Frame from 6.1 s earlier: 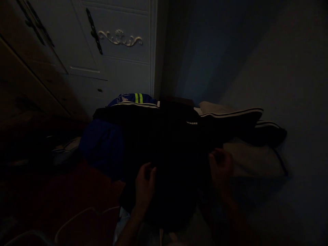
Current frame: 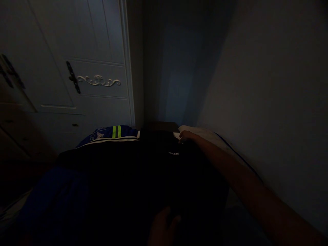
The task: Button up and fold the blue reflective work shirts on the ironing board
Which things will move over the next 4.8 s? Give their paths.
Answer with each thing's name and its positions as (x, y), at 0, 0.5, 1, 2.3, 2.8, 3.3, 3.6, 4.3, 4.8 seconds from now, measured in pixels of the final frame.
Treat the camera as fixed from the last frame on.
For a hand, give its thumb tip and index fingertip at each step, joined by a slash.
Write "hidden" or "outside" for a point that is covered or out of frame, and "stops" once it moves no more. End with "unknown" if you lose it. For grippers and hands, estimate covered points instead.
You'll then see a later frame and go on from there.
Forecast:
black jacket with white sleeve stripes: (156, 181) (155, 183) (155, 186) (152, 185) (153, 191) (154, 201) (156, 202) (155, 195) (158, 195)
left hand: (177, 218)/(169, 210) (151, 209)/(145, 210) unknown

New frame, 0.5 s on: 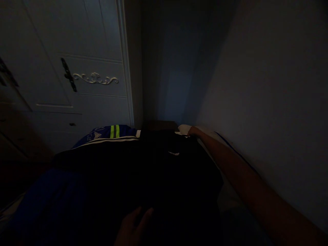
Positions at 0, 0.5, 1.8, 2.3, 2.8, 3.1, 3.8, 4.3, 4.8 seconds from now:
black jacket with white sleeve stripes: (155, 184) (155, 187) (152, 186) (153, 193) (154, 206) (157, 205) (155, 197) (159, 197) (159, 197)

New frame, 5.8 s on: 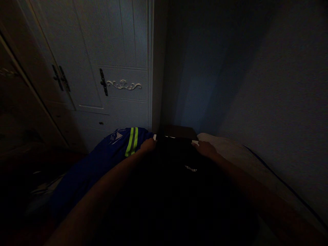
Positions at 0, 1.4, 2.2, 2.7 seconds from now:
black jacket with white sleeve stripes: (172, 195) (169, 177) (169, 179) (169, 185)
left hand: (156, 141)/(154, 144) (168, 136)/(169, 132) (168, 132)/(166, 135) (164, 131)/(164, 134)
right hand: (192, 143)/(197, 147) (177, 134)/(177, 130) (179, 136)/(180, 139) (180, 138)/(182, 137)

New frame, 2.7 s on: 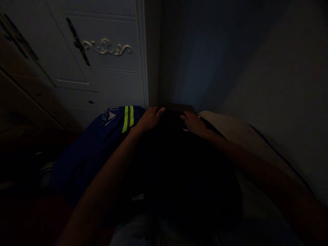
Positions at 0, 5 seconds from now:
black jacket with white sleeve stripes: (169, 164) (164, 232)
right hand: (181, 117)/(182, 116) (324, 231)/(266, 223)

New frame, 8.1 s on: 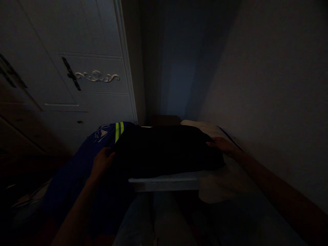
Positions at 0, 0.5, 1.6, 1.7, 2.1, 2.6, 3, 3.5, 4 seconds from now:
black jacket with white sleeve stripes: (164, 150) (161, 151) (163, 153) (162, 154) (163, 156) stops
left hand: (115, 152)/(113, 150) (103, 165)/(94, 166) (107, 177)/(105, 177) (113, 179)/(109, 176) (114, 179)/(110, 176) (104, 186)/(93, 182) (146, 130)/(143, 129) (142, 122)/(138, 126) (144, 125)/(140, 127)
right hand: (203, 142)/(205, 145) (215, 160)/(222, 158) (222, 155)/(222, 148) (199, 152)/(199, 139) (161, 135)/(163, 128) (164, 136)/(165, 132) (172, 131)/(174, 128) (171, 122)/(175, 124) (172, 125)/(174, 128)

